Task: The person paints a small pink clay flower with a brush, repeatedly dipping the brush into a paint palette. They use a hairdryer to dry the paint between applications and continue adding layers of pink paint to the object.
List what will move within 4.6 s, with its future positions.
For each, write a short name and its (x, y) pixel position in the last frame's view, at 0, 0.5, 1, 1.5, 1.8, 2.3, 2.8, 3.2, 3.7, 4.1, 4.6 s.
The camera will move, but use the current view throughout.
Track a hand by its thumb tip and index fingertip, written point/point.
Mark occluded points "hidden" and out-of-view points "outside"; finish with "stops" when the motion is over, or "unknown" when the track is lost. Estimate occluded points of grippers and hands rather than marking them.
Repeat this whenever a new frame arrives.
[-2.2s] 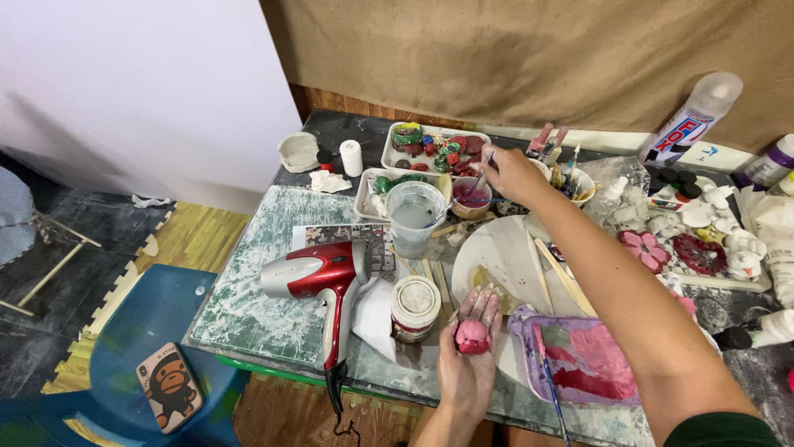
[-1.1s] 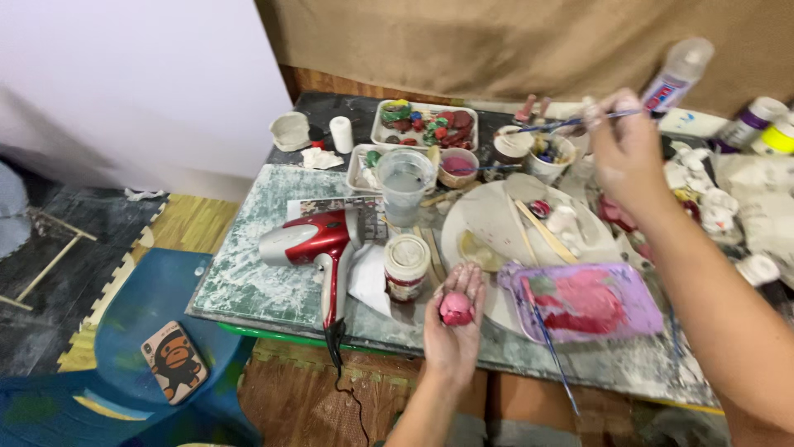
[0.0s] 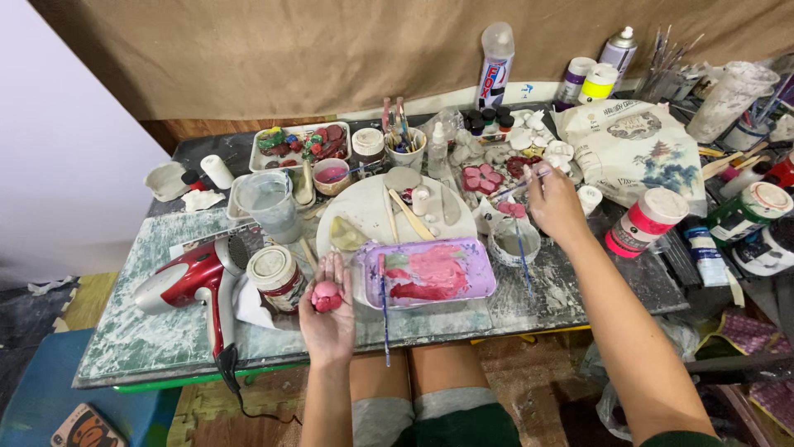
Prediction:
small pink clay flower: (326, 297) (329, 299) (332, 310) (298, 358) (238, 384) (239, 381) (239, 368) (288, 332) (354, 307) (359, 301) (362, 300)
thin blue paintbrush: (519, 187) (568, 161) (509, 169) (405, 273) (294, 324) (268, 329) (316, 316) (448, 291) (554, 307) (481, 316) (476, 295)
left hand: (310, 286)/(323, 257) (315, 287)/(327, 259) (317, 300)/(331, 270) (282, 345)/(301, 315) (216, 376)/(232, 338) (217, 374)/(232, 337) (214, 361)/(230, 324) (267, 319)/(285, 281) (337, 293)/(354, 260) (342, 291)/(356, 261) (345, 292)/(357, 262)
right hand: (531, 173)/(533, 178) (585, 152)/(579, 164) (515, 160)/(517, 168) (401, 268)/(391, 266) (305, 328)/(296, 318) (271, 334)/(272, 326) (321, 314)/(319, 313) (475, 290)/(468, 298) (561, 314)/(560, 317) (484, 318)/(483, 311) (485, 303)/(477, 300)

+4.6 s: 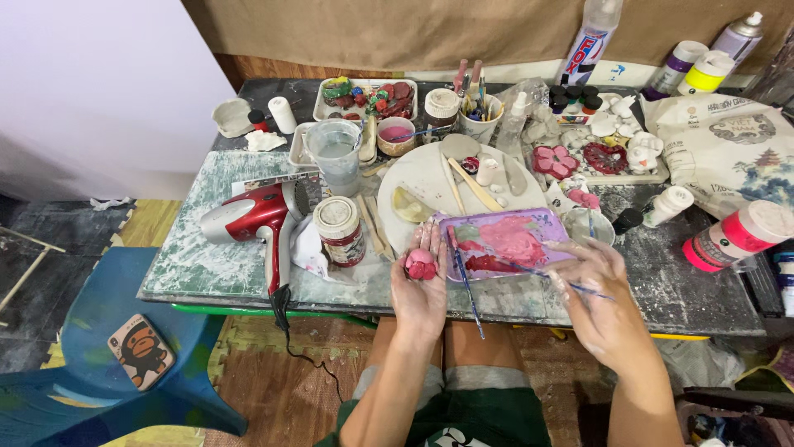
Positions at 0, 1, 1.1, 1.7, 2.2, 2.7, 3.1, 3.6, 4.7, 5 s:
small pink clay flower: (419, 264) (420, 263) (419, 264) (420, 263) (439, 262) (428, 264) stops
thin blue paintbrush: (552, 278) (566, 263) (552, 264) (597, 246) (587, 293) (566, 276) (543, 267) (539, 269) (559, 261) (573, 259)
left hand: (403, 253)/(419, 226) (404, 252)/(420, 225) (403, 252)/(420, 224) (403, 251)/(420, 225) (419, 252)/(438, 222) (410, 256)/(425, 226) stops
right hand: (561, 288)/(554, 283) (573, 267)/(565, 263) (571, 264)/(561, 259) (605, 242)/(602, 243) (618, 299)/(616, 299) (573, 275)/(575, 273) (553, 268)/(553, 264) (549, 272)/(541, 262) (570, 259)/(564, 256) (582, 260)/(574, 256)

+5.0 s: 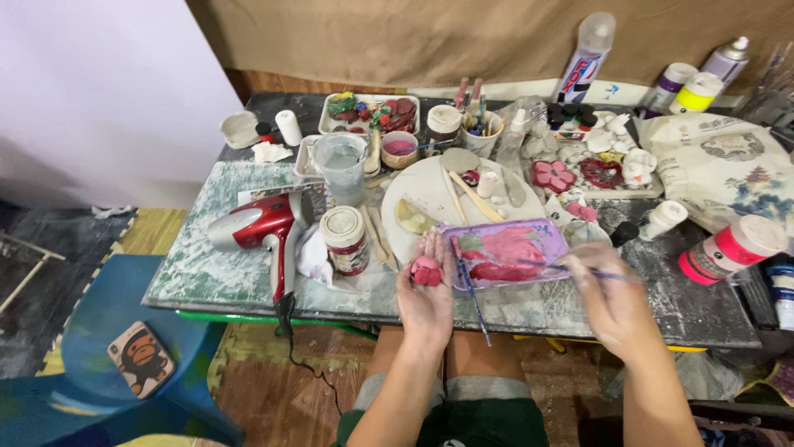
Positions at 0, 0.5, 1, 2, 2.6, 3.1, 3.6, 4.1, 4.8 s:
thin blue paintbrush: (568, 269) (507, 345) (511, 348) (518, 353) (504, 352) (501, 355) (502, 356) (503, 355) (516, 350)
right hand: (577, 271)/(568, 267) (518, 350)/(520, 356) (520, 353)/(530, 356) (527, 356)/(534, 361) (514, 353)/(523, 358) (509, 356)/(517, 362) (512, 356)/(514, 364) (515, 358)/(527, 360) (524, 354)/(524, 362)

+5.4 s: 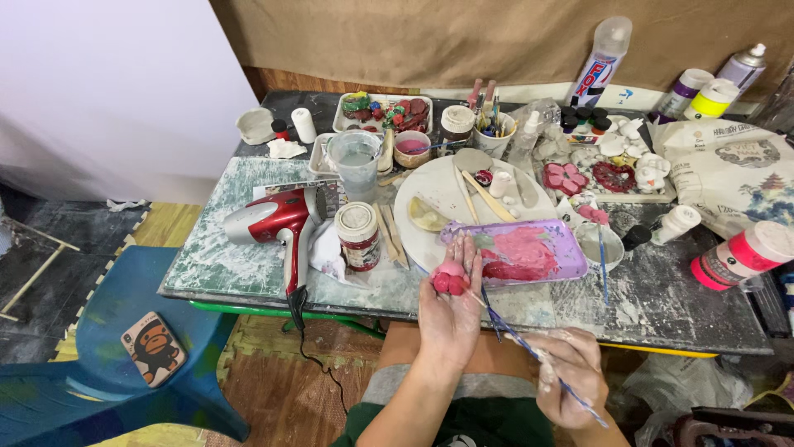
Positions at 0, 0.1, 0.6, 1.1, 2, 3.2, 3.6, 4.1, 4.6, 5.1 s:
small pink clay flower: (449, 278) (449, 278) (448, 281) (450, 283) (457, 279) (449, 279) (449, 277) (454, 277) (454, 278) (461, 291)
thin blue paintbrush: (535, 355) (535, 361) (566, 345) (551, 329) (549, 299) (553, 292) (548, 300) (616, 302) (614, 330) (582, 361)
left hand: (437, 268)/(455, 238) (432, 269)/(456, 239) (436, 272)/(456, 245) (437, 273)/(458, 248) (438, 272)/(455, 252) (426, 276)/(438, 252) (426, 275)/(437, 250) (432, 271)/(445, 248) (435, 273)/(443, 248) (442, 290)/(456, 257)
right hand: (542, 360)/(546, 365) (544, 364)/(541, 368) (583, 346)/(593, 353) (563, 326)/(556, 327) (559, 296)/(564, 294) (569, 290)/(569, 285) (558, 301)/(559, 290) (611, 298)/(602, 293) (627, 341)/(609, 336) (617, 380)/(611, 370)

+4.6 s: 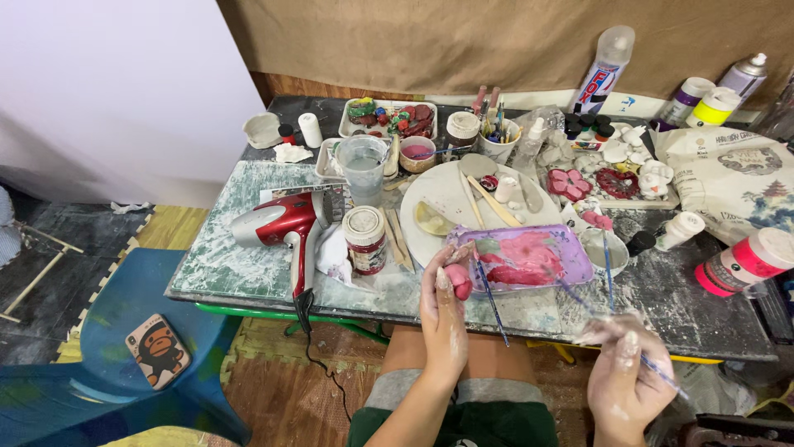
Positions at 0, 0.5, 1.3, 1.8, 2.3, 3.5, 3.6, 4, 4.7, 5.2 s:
small pink clay flower: (458, 281) (464, 294) (461, 297) (454, 294) (426, 274) (429, 274) (429, 274) (425, 271) (432, 267) (449, 265)
thin blue paintbrush: (617, 333) (585, 363) (576, 367) (599, 359) (652, 317) (566, 273) (566, 273) (566, 273) (566, 273) (597, 292)
left hand: (439, 276)/(447, 251) (446, 292)/(460, 260) (444, 294)/(460, 263) (434, 289)/(453, 260) (404, 264)/(427, 242) (408, 265)/(428, 240) (411, 262)/(430, 239) (408, 261)/(434, 240) (421, 262)/(439, 242) (437, 257)/(451, 255)
right hand: (629, 344)/(612, 340) (619, 383)/(614, 373) (607, 383)/(592, 378) (628, 370)/(623, 365) (670, 330)/(665, 328) (482, 314)/(487, 269) (482, 304)/(483, 261) (481, 303)/(484, 257) (591, 311)/(624, 266) (586, 307)/(589, 288)

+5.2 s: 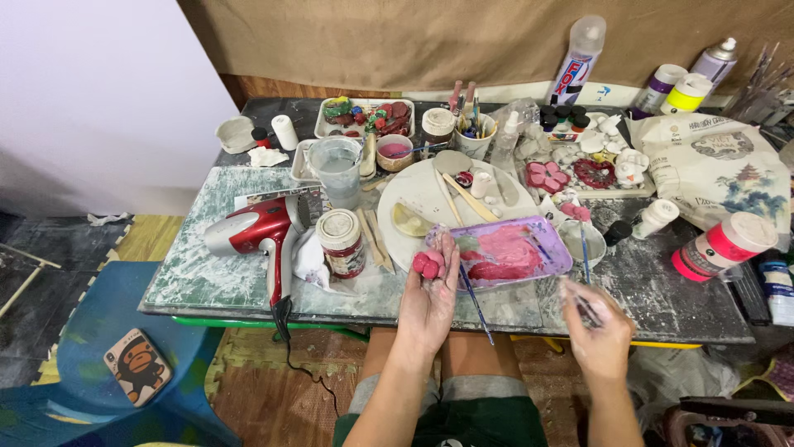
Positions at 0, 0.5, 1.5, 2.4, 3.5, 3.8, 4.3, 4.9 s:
small pink clay flower: (428, 263) (424, 268) (424, 270) (427, 273) (414, 264) (414, 262) (403, 269) (279, 323)
thin blue paintbrush: (568, 286) (614, 302) (524, 286) (507, 286) (619, 294) (628, 280) (555, 253) (527, 255)
purple paint palette tray: (507, 252) (507, 252) (507, 252) (507, 252) (507, 252) (507, 252) (505, 250) (487, 245)
left hand: (416, 256)/(429, 254) (413, 260)/(433, 239) (417, 258)/(419, 273) (421, 270)/(432, 259) (393, 254)/(415, 240) (393, 248)/(418, 237) (386, 259)/(414, 246) (243, 327)/(272, 295)
right hand: (565, 298)/(568, 279) (633, 307)/(621, 303) (562, 290)/(553, 286) (532, 288)/(517, 288) (656, 318)/(651, 319) (653, 300)/(648, 298) (553, 269)/(552, 247) (350, 321)/(341, 283)

